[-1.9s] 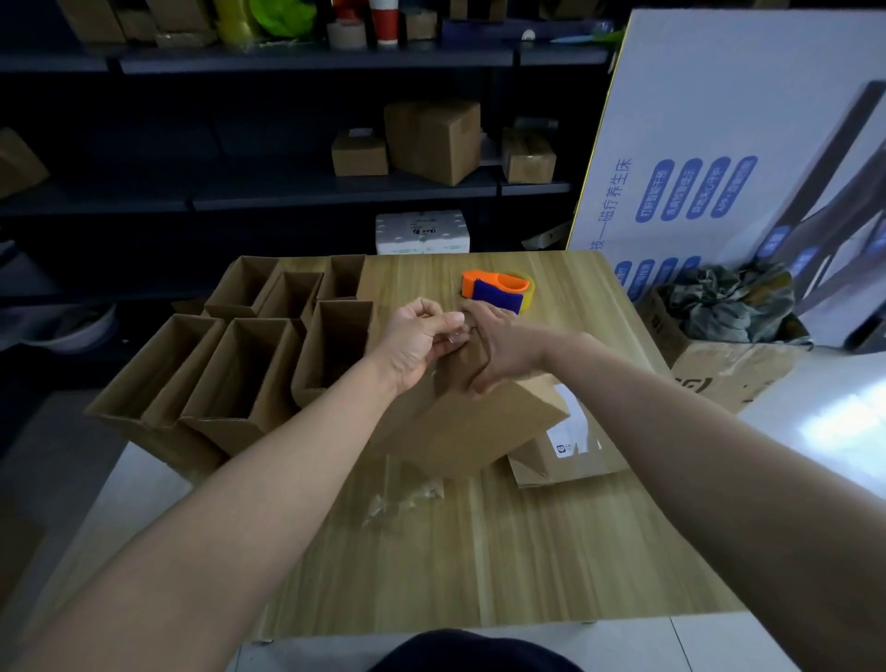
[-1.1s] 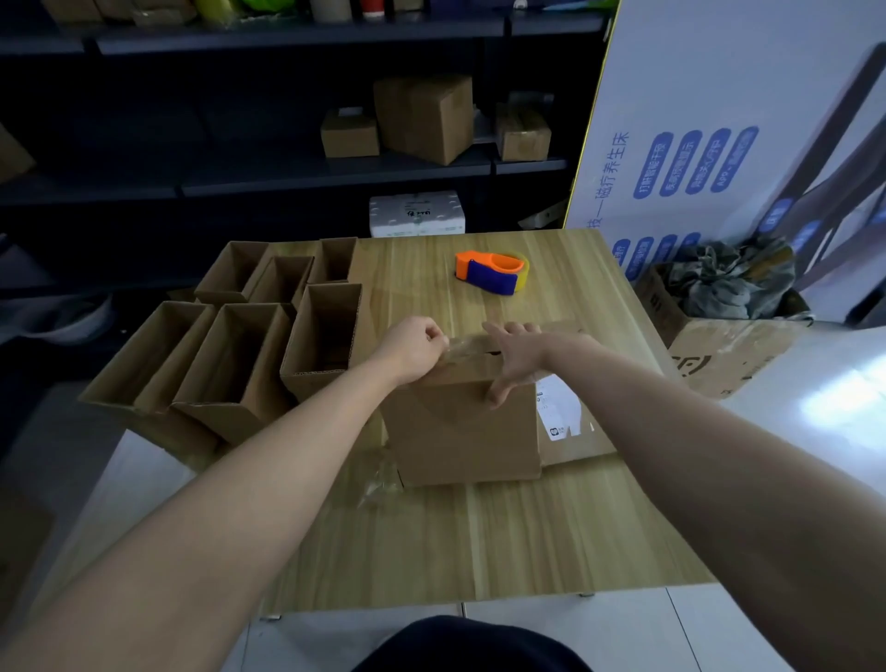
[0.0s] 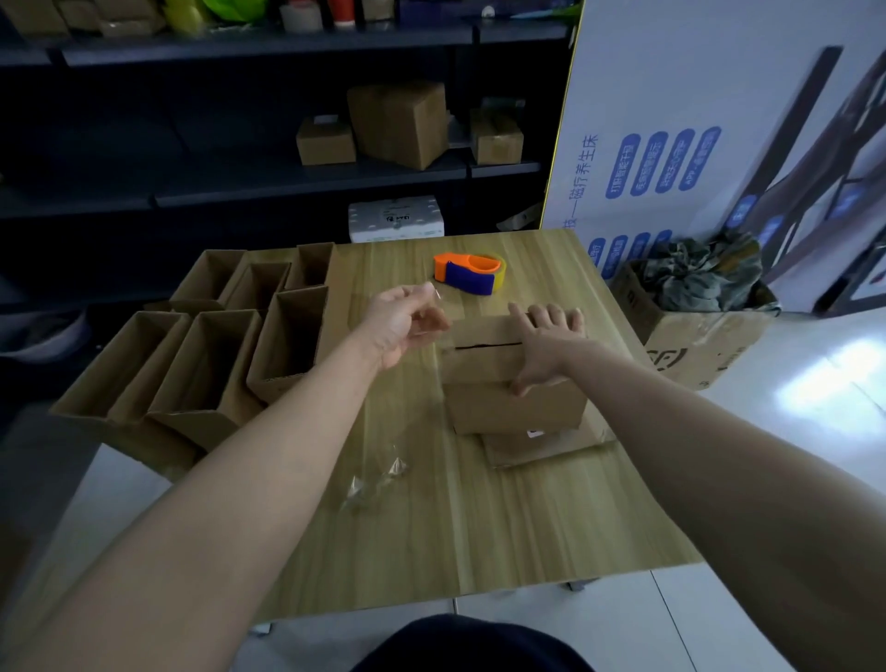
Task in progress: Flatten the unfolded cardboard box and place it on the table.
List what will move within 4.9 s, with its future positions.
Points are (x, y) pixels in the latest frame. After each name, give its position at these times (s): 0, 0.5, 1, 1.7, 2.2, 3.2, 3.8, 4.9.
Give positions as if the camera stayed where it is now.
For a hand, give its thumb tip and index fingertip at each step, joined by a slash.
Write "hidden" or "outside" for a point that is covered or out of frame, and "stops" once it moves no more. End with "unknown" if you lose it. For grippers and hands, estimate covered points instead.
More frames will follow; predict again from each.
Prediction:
brown cardboard box with torn flap: (509, 376) (508, 372) (517, 331) (510, 317) (483, 320) (456, 328) (437, 337) (458, 335)
clear tape strip: (439, 316) (434, 345) (397, 354) (397, 460) (387, 472) (356, 499) (347, 494) hidden
crumpled wad of clear tape: (374, 478) (374, 478) (374, 478) (382, 485) (388, 489) (351, 510) (336, 504) (322, 482)
left hand: (434, 290)/(436, 296) (430, 354)/(431, 357) (362, 363)/(363, 369) (395, 447)/(387, 438) (375, 462)/(380, 467) (371, 474)/(354, 496) (347, 480)/(347, 476) (383, 321)/(381, 343)
right hand: (504, 393)/(511, 297) (506, 393)/(510, 306) (532, 354)/(552, 274) (524, 345)/(544, 264) (499, 345)/(514, 267) (470, 354)/(492, 274) (451, 360)/(470, 280) (459, 351)/(486, 277)

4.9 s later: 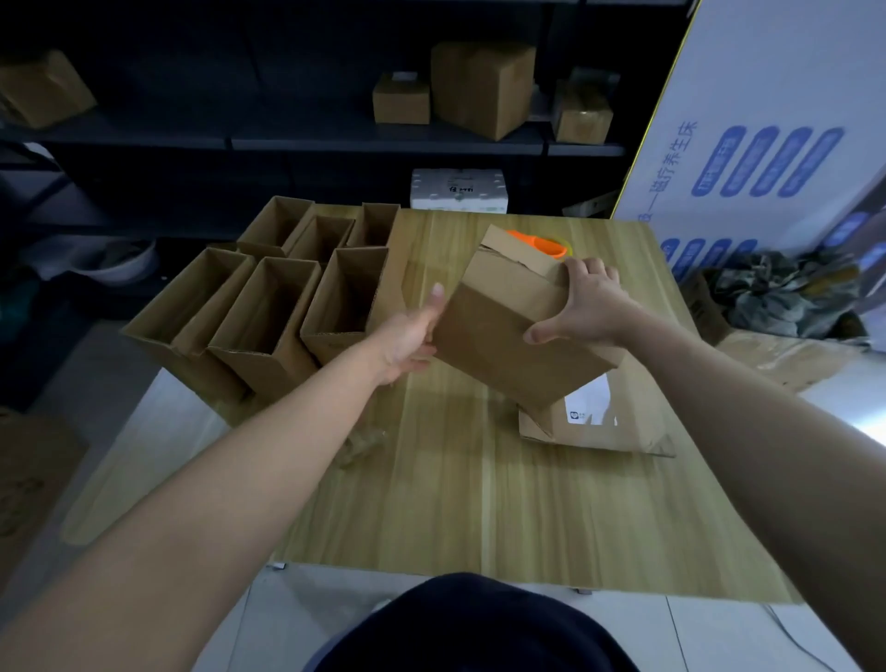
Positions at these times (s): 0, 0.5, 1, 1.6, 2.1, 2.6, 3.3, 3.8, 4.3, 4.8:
brown cardboard box with torn flap: (523, 319) (548, 357) (543, 366) (539, 353) (526, 344) (539, 312) (526, 284) (496, 276) (513, 266) (542, 253)
left hand: (449, 292)/(439, 315) (518, 307)/(494, 303) (500, 309)/(467, 311) (479, 337)/(491, 302) (492, 317)/(472, 316) (470, 276)/(465, 296) (452, 260)/(463, 275) (427, 246)/(431, 260) (447, 236)/(457, 266) (500, 284)/(443, 253)
right hand: (523, 336)/(562, 262) (538, 358)/(566, 291) (573, 335)/(593, 303) (580, 293)/(597, 329) (570, 279)/(584, 311) (574, 269)/(613, 253) (585, 298)/(630, 280) (583, 300)/(579, 303) (604, 313)/(588, 308) (593, 285)/(606, 305)

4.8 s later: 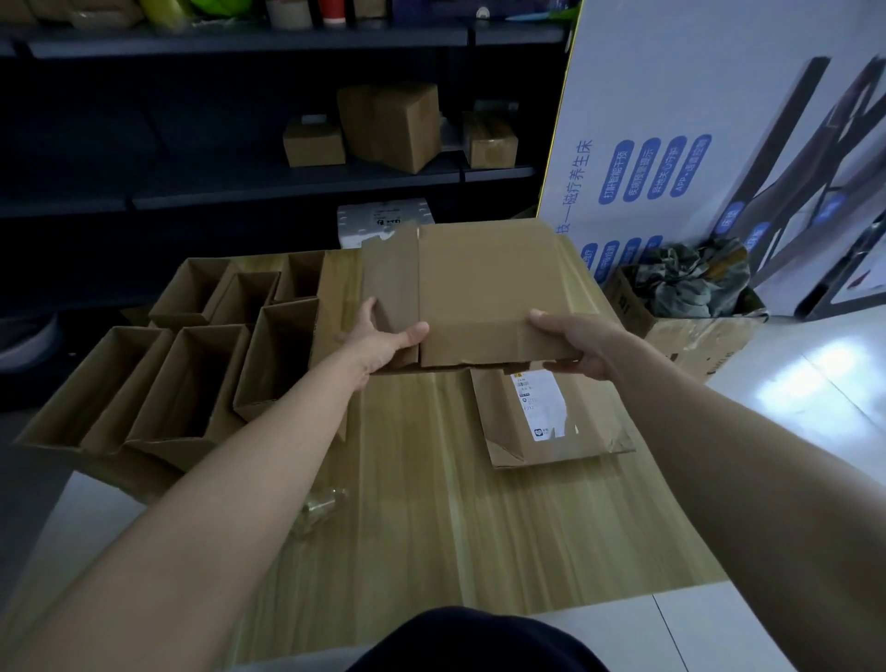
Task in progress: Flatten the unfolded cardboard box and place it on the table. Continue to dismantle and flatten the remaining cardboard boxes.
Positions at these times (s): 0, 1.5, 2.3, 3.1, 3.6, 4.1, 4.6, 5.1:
brown cardboard box with torn flap: (468, 295) (554, 395) (546, 395) stops
brown cardboard box: (282, 360) (282, 360) (301, 368) (393, 342) (395, 337) (388, 370) (389, 379) (396, 385)
clear tape strip: hidden hidden hidden hidden (296, 324) (338, 312) (354, 314) (370, 323)
left hand: (435, 325)/(375, 299) (479, 364)/(462, 350) (214, 391)/(223, 374) (334, 352)/(327, 344) (272, 318)/(286, 318) (320, 313)/(348, 311) (324, 319)/(347, 316) (340, 331)/(341, 319)
right hand: (523, 312)/(539, 328) (547, 339)/(548, 326) (289, 377)/(289, 384) (413, 297)/(416, 302) (447, 303)/(442, 294) (355, 390)/(356, 274) (372, 397)/(370, 279) (374, 398)/(396, 292)

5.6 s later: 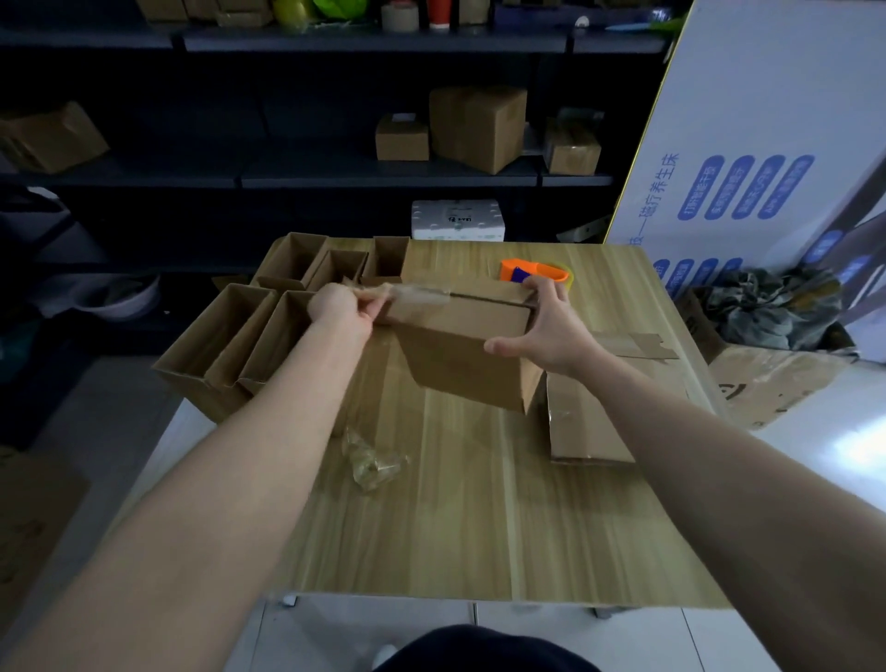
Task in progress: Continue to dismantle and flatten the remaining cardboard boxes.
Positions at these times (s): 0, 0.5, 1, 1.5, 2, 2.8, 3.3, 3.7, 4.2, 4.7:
brown cardboard box: (464, 344) (460, 359) (462, 356) (471, 345) (500, 317) (505, 324) (470, 344) (430, 366) (424, 381) (444, 362)
clear tape strip: (413, 294) (417, 323) (426, 327) (423, 291) (399, 301) (387, 432) (380, 422) (372, 453) (366, 434) (372, 439)
crumpled wad of clear tape: (372, 463) (372, 463) (372, 463) (372, 463) (372, 463) (372, 463) (372, 463) (372, 463) (383, 447) (400, 466)
left hand: (357, 285)/(352, 277) (412, 323)/(403, 318) (424, 336)/(422, 336) (399, 294)/(398, 284) (358, 297)/(353, 284) (360, 455)/(341, 430) (349, 446)/(360, 452) (353, 460)/(351, 449) (353, 434)/(358, 424) (361, 392)/(367, 389)
right hand: (478, 341)/(520, 278) (472, 370)/(510, 297) (463, 395)/(479, 304) (447, 362)/(472, 279) (492, 344)/(526, 266) (491, 350)/(523, 270) (461, 370)/(488, 285) (428, 391)/(445, 298) (418, 403)/(439, 310) (434, 382)/(463, 302)

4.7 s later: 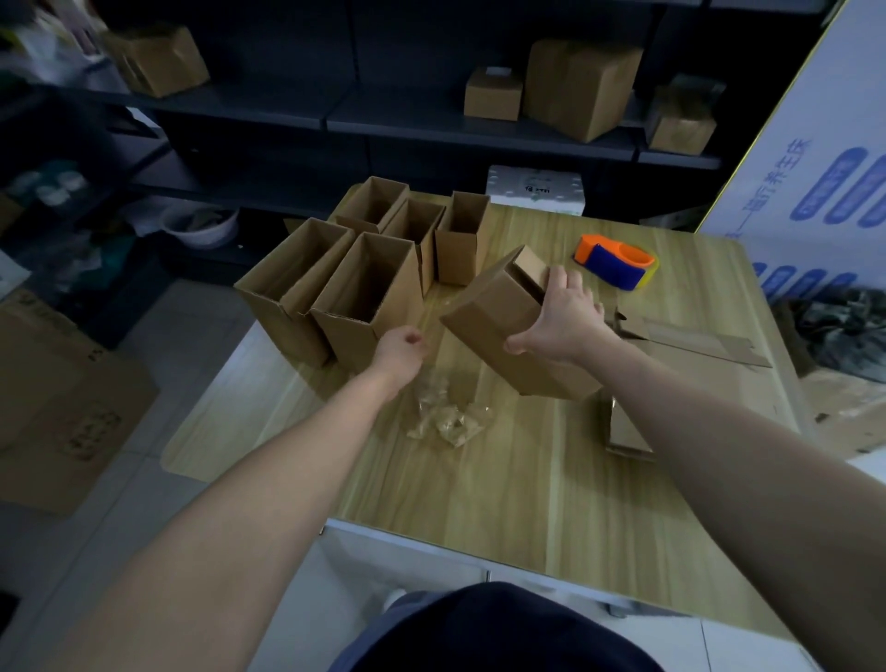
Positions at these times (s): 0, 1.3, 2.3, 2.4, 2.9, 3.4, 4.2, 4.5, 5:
brown cardboard box: (518, 324) (576, 326) (578, 238) (580, 242) (572, 234) (583, 232) (643, 197) (679, 214) (758, 328)
left hand: (426, 343)/(431, 341) (513, 291)/(518, 296) (512, 241)/(502, 253) (494, 237)/(498, 251) (484, 231)/(494, 238) (496, 194)/(489, 236) (570, 248)/(546, 242) (598, 269)/(579, 279) (618, 341)/(619, 327)
right hand: (505, 342)/(548, 265) (596, 322)/(599, 320) (591, 239)/(620, 225) (602, 241)/(635, 229) (598, 261)/(617, 246) (641, 275)/(620, 236) (660, 263)/(660, 266) (682, 287)/(682, 284) (812, 375)/(825, 395)

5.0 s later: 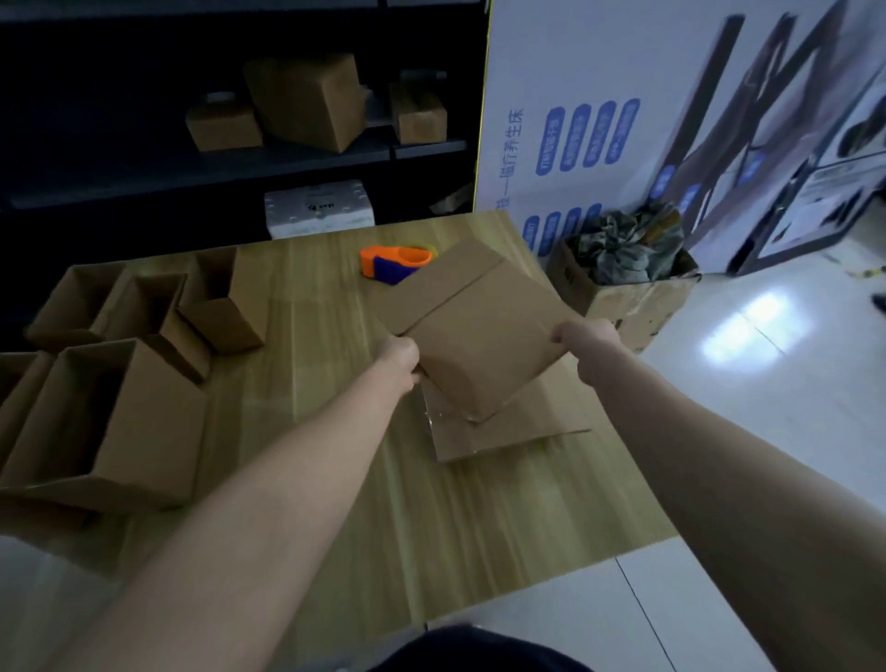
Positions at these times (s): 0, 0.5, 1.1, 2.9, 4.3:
brown cardboard box: (473, 330) (496, 372) (399, 424) stops
brown cardboard box: (105, 427) (105, 427) (105, 427) (317, 346) (297, 340)
left hand: (404, 359)/(404, 341) (443, 394)/(413, 373) (66, 434)/(78, 408) (210, 390)/(216, 378) (186, 390)/(188, 399)
right hand: (551, 335)/(571, 343) (526, 342)/(523, 339) (126, 428)/(119, 383) (313, 287)/(315, 275) (293, 295)/(282, 309)

